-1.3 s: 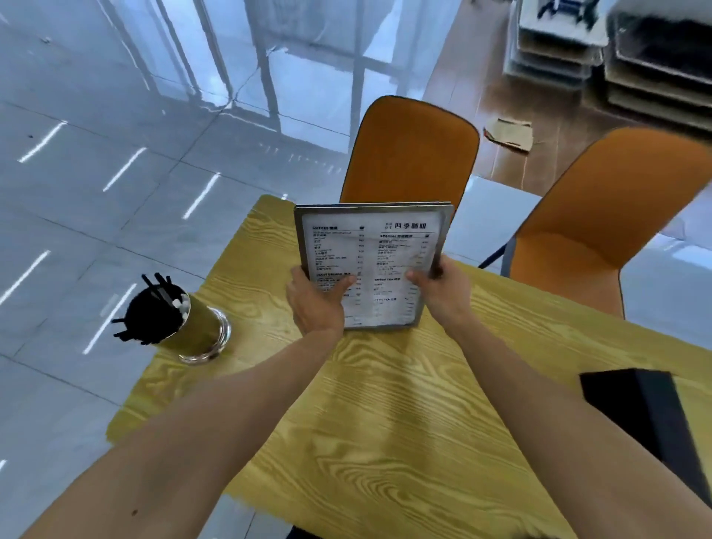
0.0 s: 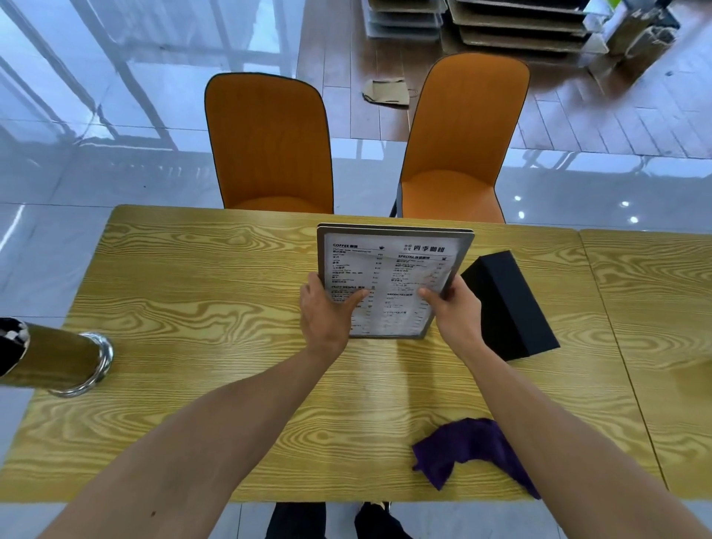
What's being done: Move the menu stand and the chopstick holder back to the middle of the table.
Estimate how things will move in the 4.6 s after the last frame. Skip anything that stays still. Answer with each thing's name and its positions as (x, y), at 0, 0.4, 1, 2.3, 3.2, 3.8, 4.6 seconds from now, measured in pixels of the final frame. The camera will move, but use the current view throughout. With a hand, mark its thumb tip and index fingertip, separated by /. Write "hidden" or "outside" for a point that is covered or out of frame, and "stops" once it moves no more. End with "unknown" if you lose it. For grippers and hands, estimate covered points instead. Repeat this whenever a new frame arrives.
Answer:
metal chopstick holder with chopsticks: (47, 357) (47, 357) (47, 357) (55, 339) (255, 306) (281, 301) (288, 304)
left hand: (370, 289)/(329, 287) (364, 291)/(325, 287) (269, 294)/(248, 287) (39, 354)/(6, 340) (255, 325)/(231, 295) (277, 325)/(261, 288) (396, 382)/(374, 357)
right hand: (422, 289)/(431, 275) (421, 291)/(432, 282) (297, 335)/(309, 332) (48, 353)/(36, 312) (257, 320)/(273, 289) (290, 319)/(302, 300) (422, 322)/(426, 341)

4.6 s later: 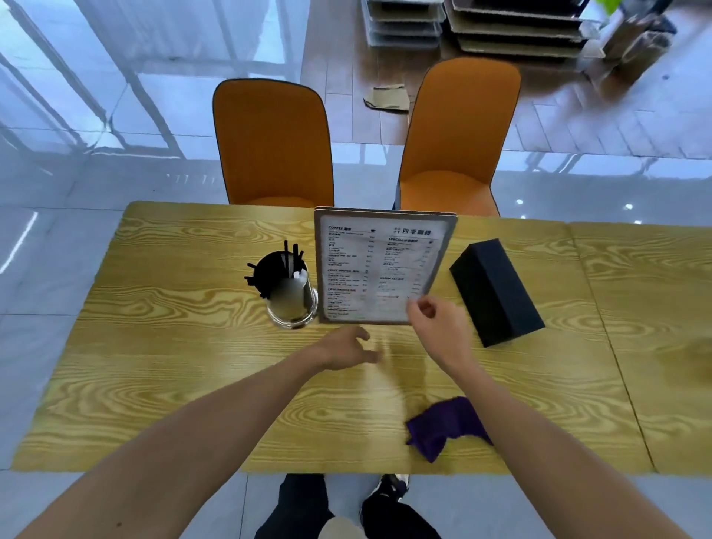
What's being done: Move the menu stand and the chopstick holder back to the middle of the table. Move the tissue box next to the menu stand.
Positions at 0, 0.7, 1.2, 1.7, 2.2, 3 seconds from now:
black tissue box: (496, 292) (498, 291) (492, 316) (490, 322) (469, 312) (465, 310)
left hand: (387, 357)/(367, 338) (488, 295)/(466, 264) (473, 319)/(456, 298) (450, 326)/(445, 327) (431, 325)/(426, 326) (426, 327)/(416, 323)
right hand: (410, 300)/(414, 318) (507, 296)/(505, 295) (503, 351)/(498, 323) (516, 337)/(534, 331) (496, 325)/(511, 313) (494, 325)/(520, 305)

